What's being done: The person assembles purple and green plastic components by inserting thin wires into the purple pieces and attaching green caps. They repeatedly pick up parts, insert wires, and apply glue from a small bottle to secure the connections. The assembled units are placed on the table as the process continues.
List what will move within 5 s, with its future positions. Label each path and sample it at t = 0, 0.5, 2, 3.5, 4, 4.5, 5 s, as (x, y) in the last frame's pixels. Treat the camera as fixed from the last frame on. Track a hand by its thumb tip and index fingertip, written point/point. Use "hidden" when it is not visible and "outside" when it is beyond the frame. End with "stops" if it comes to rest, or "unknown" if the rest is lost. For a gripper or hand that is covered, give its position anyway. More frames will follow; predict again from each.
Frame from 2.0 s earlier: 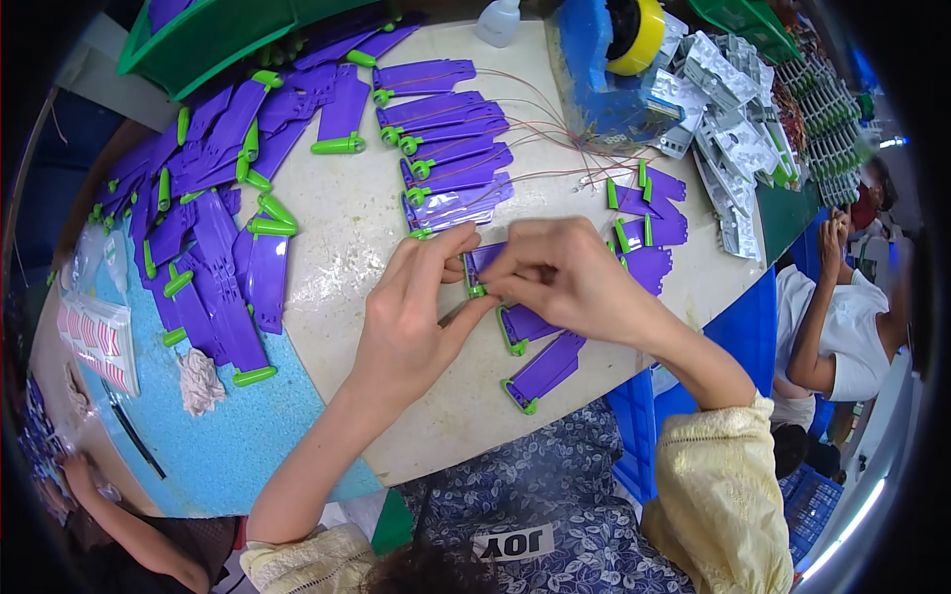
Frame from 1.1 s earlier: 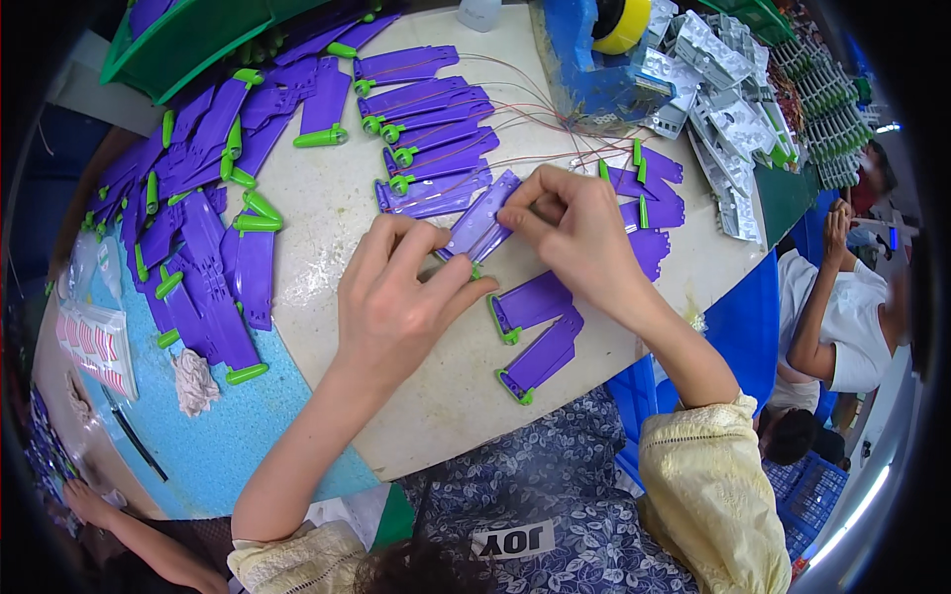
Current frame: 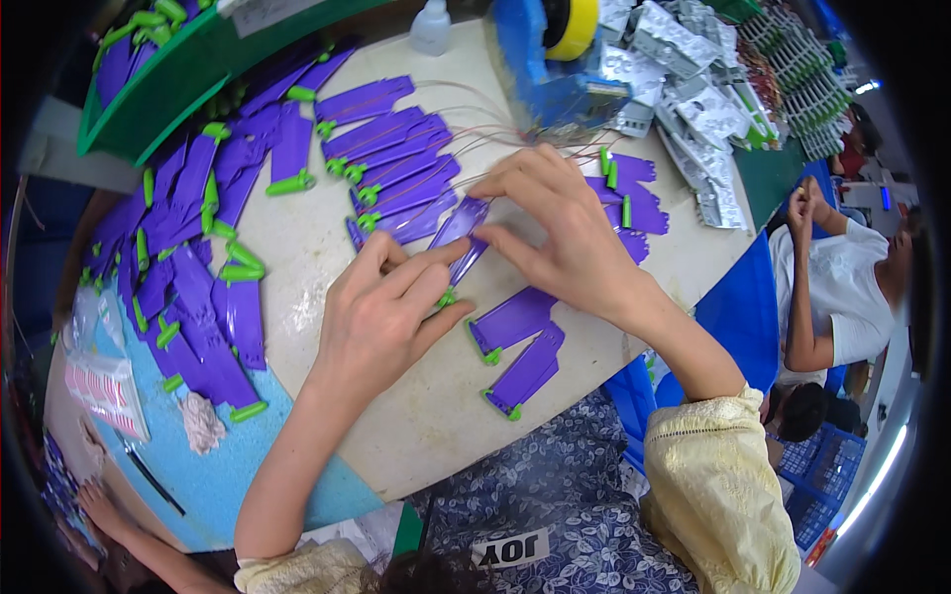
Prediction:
purple wing with wire and green tip: (458, 242) (455, 245) (452, 246) hidden hidden hidden (419, 216)
purple wing with wire and green tip: (514, 318) (514, 318) (514, 318) hidden (449, 221) (452, 233) (452, 273)
left hand: (455, 309)/(437, 287) (451, 305)/(447, 223) (458, 307)/(444, 229) (435, 290)/(424, 257) (394, 276)/(376, 224) (415, 292)/(391, 239) (461, 306)/(436, 268)
right hand: (502, 207)/(497, 177) (600, 96)/(602, 120) (473, 278)/(452, 259) (425, 258)/(432, 233) (397, 263)/(402, 249) (427, 289)/(427, 279) (466, 284)/(453, 279)

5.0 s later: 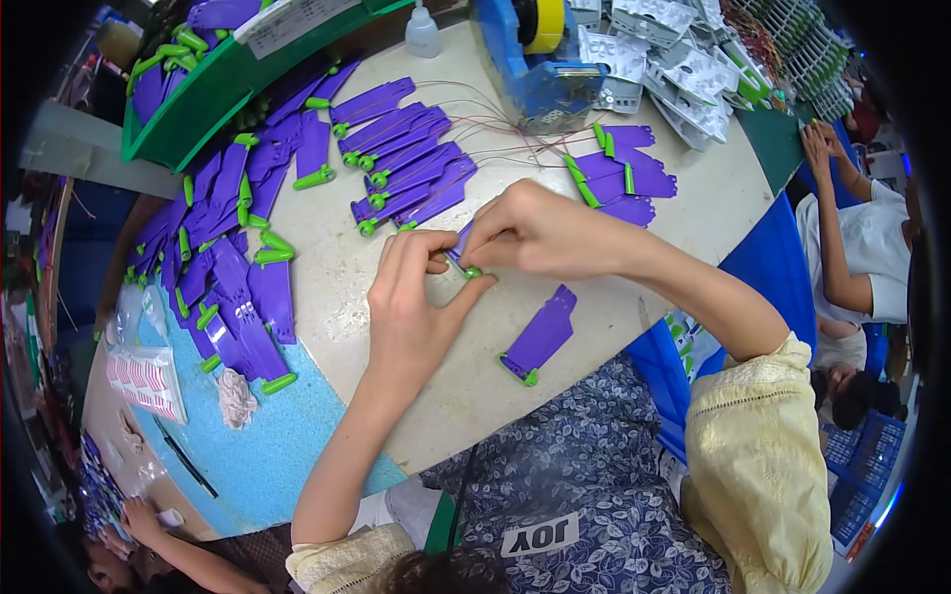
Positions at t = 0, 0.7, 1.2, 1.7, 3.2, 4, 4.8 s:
purple wing with wire and green tip: (470, 247) (484, 224) (489, 224) (485, 223) (480, 216) (454, 195) (454, 195)
purple wing with wire and green tip: (539, 334) (539, 334) (539, 334) (539, 334) (539, 334) (484, 245) (500, 257)
left hand: (481, 279)/(454, 241) (490, 278)/(487, 219) (488, 279)/(477, 199) (488, 273)/(475, 190) (492, 270)/(472, 251) (474, 286)/(477, 238) (496, 293)/(471, 242)
right hand: (483, 255)/(472, 252) (561, 69)/(579, 83) (580, 97)/(590, 123) (524, 243)/(520, 247) (555, 123)/(562, 125) (735, 195)/(744, 159) (513, 282)/(497, 274)

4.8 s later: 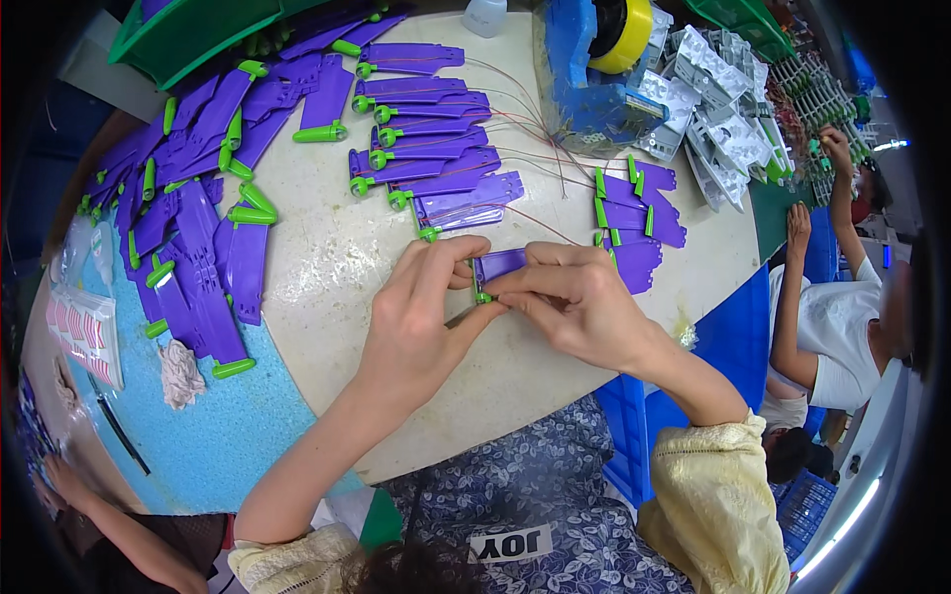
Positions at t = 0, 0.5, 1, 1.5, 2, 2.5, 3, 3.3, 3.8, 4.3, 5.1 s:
glue bottle: (484, 16) (484, 16) (484, 16) (484, 16) (484, 16) (484, 16) (484, 16) (484, 16) (484, 16) (484, 16) (541, 183)
purple wing with wire and green tip: (446, 174) (446, 174) (446, 174) (446, 174) (446, 174) (446, 174) (446, 174) (446, 174) (446, 174) (474, 170) (505, 329)
purple wing with wire and green tip: (505, 270) (499, 247) (503, 245) (502, 246) (502, 243) (501, 241) (502, 241) (501, 239) (489, 252) (494, 234) (537, 345)
purple wing with wire and green tip: (412, 58) (412, 58) (412, 58) (412, 58) (412, 58) (412, 58) (412, 58) (412, 58) (412, 58) (412, 58) (442, 193)
purple wing with wire and green tip: (432, 107) (432, 107) (432, 107) (432, 107) (432, 107) (432, 107) (432, 107) (432, 107) (432, 107) (448, 109) (481, 270)
purple wing with wire and green tip: (431, 129) (431, 129) (431, 129) (431, 129) (431, 129) (431, 129) (431, 129) (431, 129) (431, 129) (456, 129) (483, 273)
purple wing with wire and green tip: (429, 147) (429, 147) (429, 147) (429, 147) (429, 147) (429, 147) (429, 147) (429, 147) (429, 147) (461, 146) (495, 307)
left hand: (490, 305)/(480, 248) (493, 309)/(473, 286) (493, 310)/(460, 299) (492, 305)/(467, 290) (497, 305)/(477, 291) (498, 307)/(486, 267) (494, 304)/(496, 255) (490, 295)/(504, 247) (494, 298)/(479, 230) (464, 224)/(443, 140) (434, 241)/(433, 185)
right hand: (514, 299)/(499, 288) (517, 248)/(523, 248) (532, 230)/(537, 231) (535, 229)/(535, 226) (642, 102)/(645, 106) (618, 141)/(626, 166) (511, 277)/(492, 255) (546, 215)/(552, 185) (517, 229)/(526, 227) (616, 143)/(621, 136) (522, 187)/(520, 156)

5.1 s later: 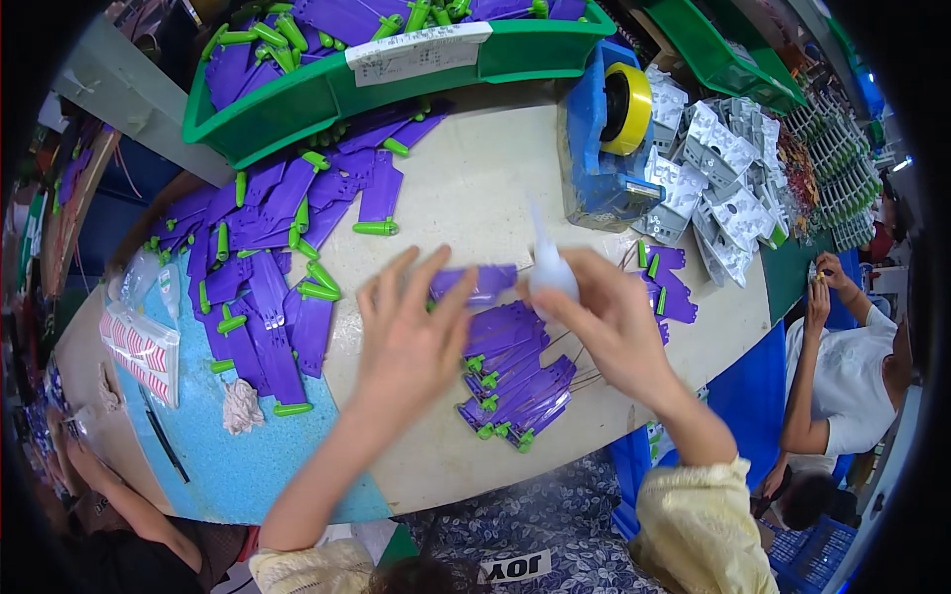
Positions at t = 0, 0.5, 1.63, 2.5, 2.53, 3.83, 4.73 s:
glue bottle: (551, 279) (559, 292) (561, 305) (585, 321) (579, 327) (575, 353) (599, 378)
purple wing with wire and green tip: (473, 284) (455, 264) (461, 207) stops
purple wing with wire and green tip: (502, 325) (502, 325) (457, 297) (446, 242) stops
purple wing with wire and green tip: (507, 349) (507, 349) (507, 349) (467, 308) (466, 307) (451, 270) (451, 270)
purple wing with wire and green tip: (516, 379) (516, 379) (516, 379) (516, 379) (516, 379) (460, 345) (431, 321)
purple wing with wire and green tip: (504, 398) (504, 398) (504, 398) (504, 398) (504, 398) (504, 398) (467, 357)
left hand: (465, 321)/(466, 275) (442, 295)/(428, 221) (433, 327)/(427, 294) (437, 335)/(423, 320) (437, 335)/(423, 319) (442, 375)/(429, 360) (461, 410)/(454, 392)
right hand: (535, 285)/(536, 255) (533, 292)/(545, 282) (541, 307)/(554, 298) (550, 322)/(561, 314) (550, 325)/(561, 318) (542, 358)/(558, 347) (577, 375)/(587, 370)

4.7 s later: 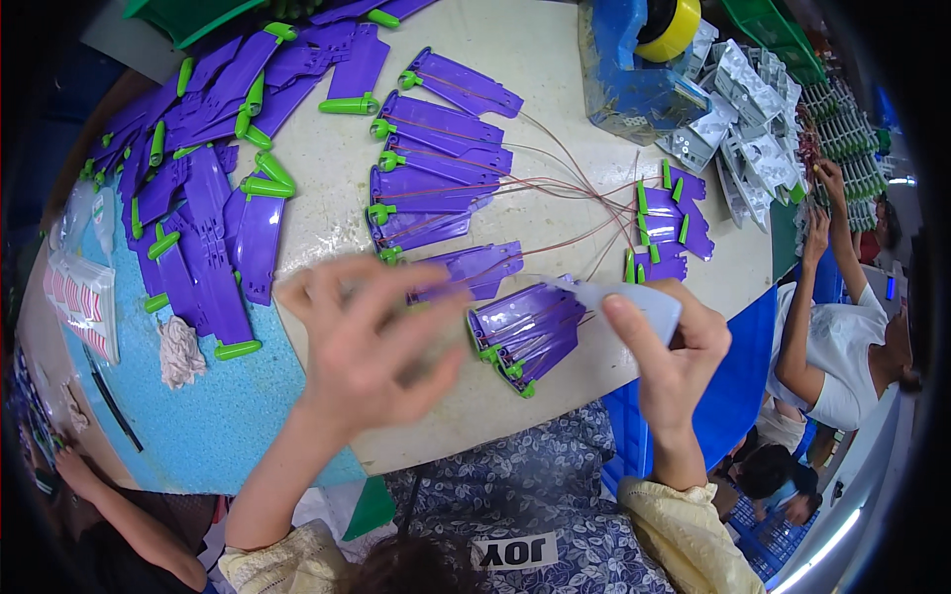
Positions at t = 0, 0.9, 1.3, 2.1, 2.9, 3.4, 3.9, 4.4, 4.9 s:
glue bottle: (633, 310) (669, 350) (632, 353) (609, 357) (615, 404) (577, 409) (561, 380) (561, 329) (503, 307)
purple wing with wire and green tip: (523, 315) (473, 270) (471, 254) stops
purple wing with wire and green tip: (536, 343) (516, 314) (496, 309) (480, 309) stops
purple wing with wire and green tip: (547, 358) (547, 358) (547, 358) (502, 357) stops
purple wing with wire and green tip: (468, 272) (441, 231) stops
left hand: (452, 344)/(445, 322) (484, 364)/(464, 352) (460, 343)/(447, 331) (465, 385)/(457, 376) (464, 380)/(455, 371) (345, 343)/(342, 327) (350, 339)/(348, 326) (357, 343)/(356, 330) (363, 345)/(362, 335)
right hand: (606, 305)/(615, 300) (635, 342)/(640, 327) (592, 347)/(608, 337) (579, 350)/(596, 336) (593, 395)/(607, 380) (537, 409)/(557, 387) (516, 376)/(547, 355) (509, 324)/(543, 300) (464, 311)/(499, 277)

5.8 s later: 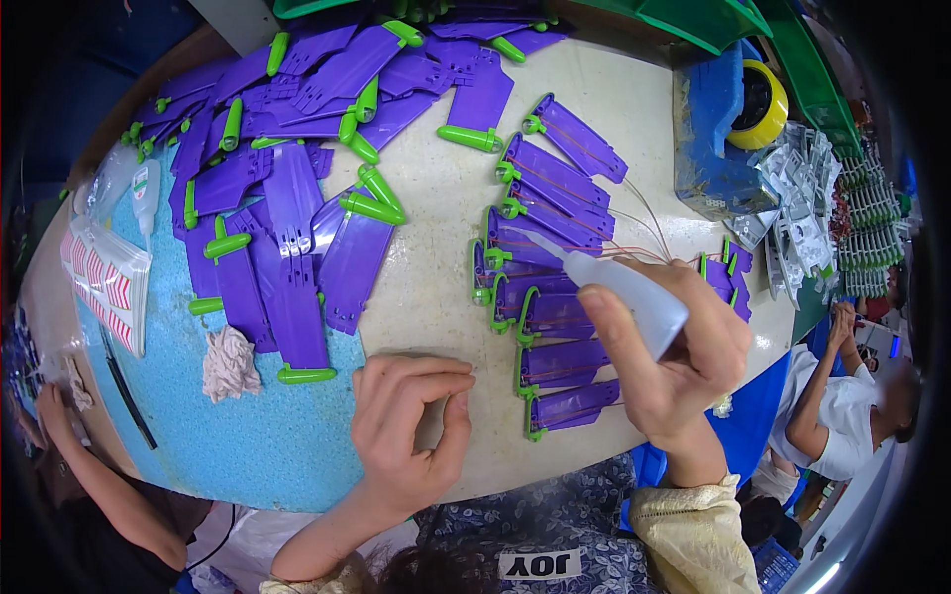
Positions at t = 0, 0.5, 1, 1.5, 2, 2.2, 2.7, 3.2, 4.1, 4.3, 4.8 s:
glue bottle: (632, 300) (653, 239) (670, 188) (670, 166) (664, 87) (663, 95) stops
crumpled white rag: (229, 364) (229, 364) (229, 364) (229, 364) (206, 438) (424, 492) (586, 386) (446, 383) (208, 569) (208, 569) hidden
purple wing with wire and green tip: (565, 361) (565, 361) (565, 361) (565, 361) (565, 361) (565, 361) (553, 344) (558, 347) (569, 353) stops
purple wing with wire and green tip: (574, 405) (574, 405) (574, 405) (574, 405) (574, 405) (574, 405) (574, 405) (574, 405) (604, 403) (630, 452) (598, 436)
purple wing cover with green tip: (704, 351) (704, 351) (704, 351) (704, 351) (704, 351) (704, 351) (704, 351) (704, 351) (734, 399) (639, 450) (594, 428)
left hand: (449, 391)/(458, 383) (437, 334)/(443, 315) (407, 251)/(413, 221) (273, 300)/(259, 264) (211, 432)/(178, 406) (409, 510)/(368, 481) (515, 366)/(521, 349) (532, 438)/(538, 424) (581, 441)/(565, 384) (606, 459)/(604, 401) (583, 439)/(571, 373)
right hand: (582, 293)/(619, 271) (603, 227)/(633, 217) (629, 173)/(649, 173) (643, 142)/(651, 154) (660, 101)/(689, 77) (615, 388)/(662, 297) (591, 385)/(578, 374) (549, 447)/(583, 377) (723, 410)/(733, 396) (653, 447)/(652, 434) (589, 485)/(592, 412)

